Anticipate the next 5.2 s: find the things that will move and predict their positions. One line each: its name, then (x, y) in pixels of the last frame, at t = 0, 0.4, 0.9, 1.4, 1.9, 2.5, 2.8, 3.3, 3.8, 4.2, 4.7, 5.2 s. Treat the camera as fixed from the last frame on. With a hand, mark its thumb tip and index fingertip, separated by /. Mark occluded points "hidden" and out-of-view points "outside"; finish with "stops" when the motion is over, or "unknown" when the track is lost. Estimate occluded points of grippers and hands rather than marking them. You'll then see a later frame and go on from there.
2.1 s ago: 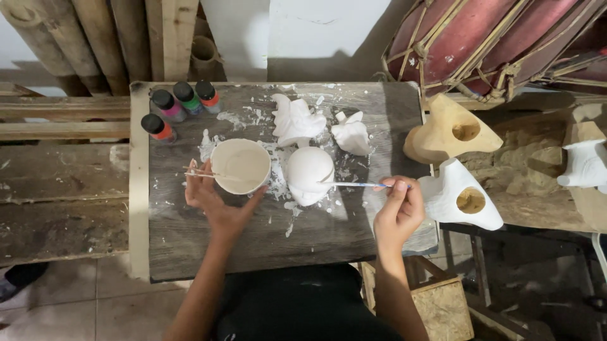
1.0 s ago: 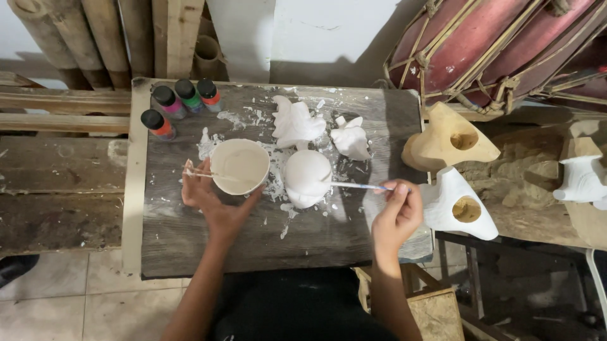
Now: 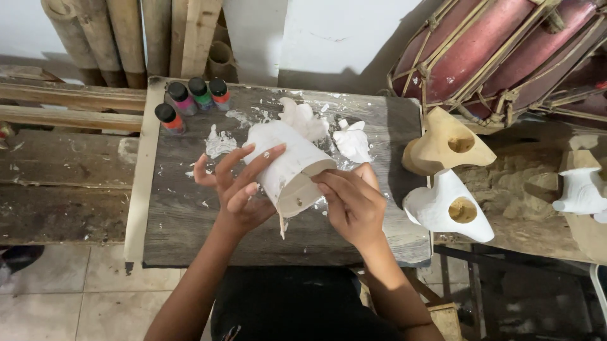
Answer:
white paper cup: (287, 169) (283, 163) (267, 160) (265, 168) (263, 163) (259, 160) (255, 160) stops
thin blue-handled paintbrush: (347, 173) (348, 169) (352, 172) (347, 153) (348, 169) (344, 187) (341, 173) (337, 152) (336, 183) (332, 193) stops
left hand: (304, 190)/(262, 187) (289, 174)/(234, 155) (279, 177)/(242, 144) (278, 186)/(229, 150) (275, 186)/(235, 150) (274, 183)/(237, 147) (273, 189)/(231, 150) (260, 201)/(202, 170) (270, 197)/(250, 177) (281, 193)/(278, 173) (282, 203)/(293, 184) (285, 204)/(293, 180)
right hand: (322, 180)/(314, 180) (408, 168)/(385, 171) (398, 165)/(378, 171) (391, 147)/(375, 152) (393, 165)/(374, 169) (388, 184)/(371, 189) (387, 168)/(369, 174) (379, 148)/(363, 155) (374, 186)/(359, 191) (375, 197)/(359, 200) (377, 198)/(362, 201) (379, 201)/(363, 204)

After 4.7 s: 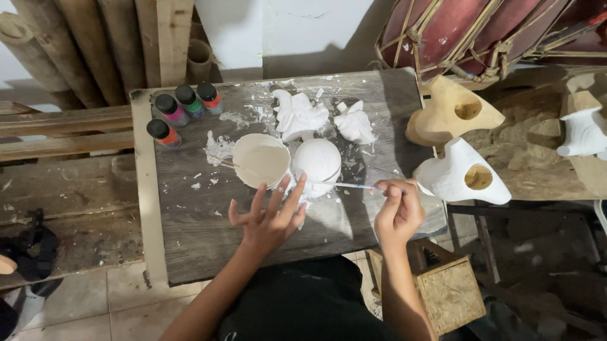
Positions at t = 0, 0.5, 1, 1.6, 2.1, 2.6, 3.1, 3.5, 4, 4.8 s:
thin blue-handled paintbrush: (351, 186) (351, 186) (355, 168) hidden hidden (350, 145) (348, 141) (342, 145) (344, 184) (341, 143)
left hand: (299, 203)/(307, 183) (301, 203)/(306, 178) (300, 205)/(304, 179) (289, 211)/(287, 186) (285, 207)/(284, 184) (295, 208)/(295, 185) (298, 211)/(302, 190) (307, 208)/(307, 181) stops
right hand: (397, 185)/(381, 189) (400, 188)/(383, 193) (409, 171)/(389, 174) (266, 160)/(265, 158) (264, 156)/(260, 159) (395, 121)/(377, 130) (383, 119)/(367, 130) (380, 128)/(365, 139) (376, 181)/(364, 183) (371, 130)/(358, 136)

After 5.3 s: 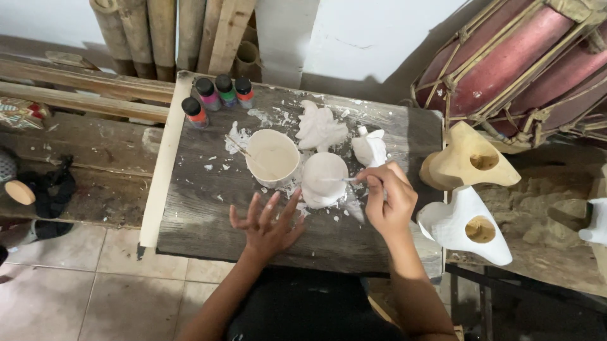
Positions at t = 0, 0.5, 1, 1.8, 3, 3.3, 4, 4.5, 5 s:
thin blue-handled paintbrush: (343, 179) (288, 156) (316, 161) (357, 169) (336, 159) (332, 179) (333, 169) (334, 172) (344, 162)
left hand: (302, 213)/(302, 195) (285, 185)/(246, 151) (289, 173)/(243, 152) (288, 181)/(229, 129) (280, 192)/(232, 152) (284, 191)/(229, 150) (284, 196)/(225, 152) (281, 198)/(221, 155) (282, 200)/(223, 162)
right hand: (371, 173)/(357, 178) (310, 157)/(304, 155) (306, 169)/(302, 166) (415, 172)/(394, 174) (370, 157)/(358, 164) (364, 179)/(352, 185) (362, 166)/(351, 172) (361, 171)/(352, 177) (374, 139)/(361, 152)

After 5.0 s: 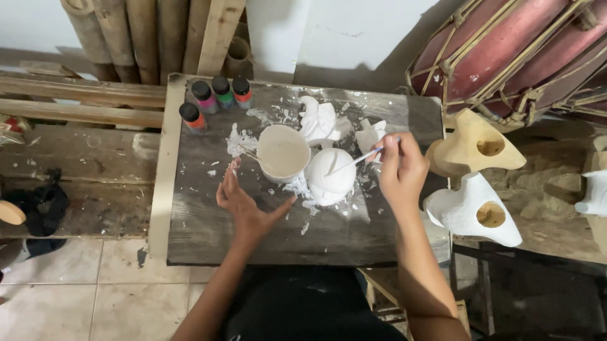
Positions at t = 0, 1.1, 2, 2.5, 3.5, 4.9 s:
white paper cup: (284, 152) (284, 152) (284, 152) (284, 152) (284, 152) (272, 160)
thin blue-handled paintbrush: (358, 160) (372, 185) (378, 188) (393, 174) (376, 160) (288, 168)
left hand: (294, 201)/(231, 168) (325, 206)/(270, 187) (326, 201)/(277, 178) (328, 202)/(287, 176) (309, 184)/(238, 178) (288, 181)/(210, 158)
right hand: (389, 135)/(375, 148) (420, 172)/(401, 179) (413, 201)/(398, 198) (419, 163)/(402, 170) (424, 170)/(405, 164) (311, 199)/(379, 178)

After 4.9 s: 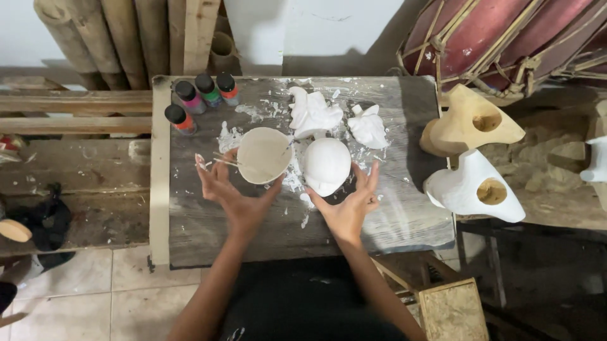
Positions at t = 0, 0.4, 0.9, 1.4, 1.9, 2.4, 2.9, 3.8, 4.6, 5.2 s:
white paper cup: (264, 155) (267, 167) (264, 173) (266, 177) stops
white puppet head: (326, 166) (327, 167) (330, 144) (270, 92) (251, 104) (249, 109) (257, 115) (264, 119) stops
left hand: (282, 176)/(198, 159) (284, 190)/(221, 155) (280, 200)/(221, 161) (277, 211)/(235, 165) (193, 186)/(184, 148) (192, 146)/(169, 120) (200, 144)/(180, 117) (194, 186)/(141, 177) (349, 214)/(345, 201) (426, 218)/(419, 165)
right hand: (307, 192)/(374, 164) (305, 185)/(372, 164) (309, 170)/(381, 145) (263, 126)/(315, 69) (249, 129)/(273, 87) (251, 135)/(276, 100) (255, 142)/(284, 91) (365, 161)/(377, 136) (367, 177)/(383, 159) (480, 198)/(501, 192)

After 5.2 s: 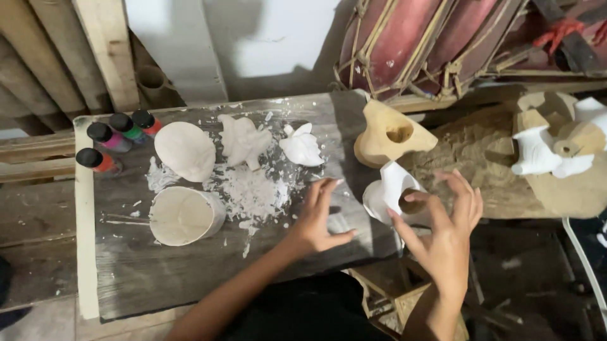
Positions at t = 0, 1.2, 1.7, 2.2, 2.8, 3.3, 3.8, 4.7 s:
white puppet torso: (395, 194) (314, 208) (277, 213) (279, 209) (281, 205) stops
left hand: (356, 234)/(343, 181) (324, 246)/(293, 216) (303, 246)/(262, 234) (296, 238)/(261, 231) (315, 225)/(306, 190) (306, 217)/(291, 178) (275, 206)/(261, 175) (279, 229)/(264, 214)
right hand: (393, 211)/(412, 203) (324, 223)/(339, 211) (279, 207)/(282, 200) (278, 177)/(276, 171) (330, 154)/(310, 146) (342, 152)/(320, 141) (326, 186)/(301, 169) (308, 227)/(304, 213)

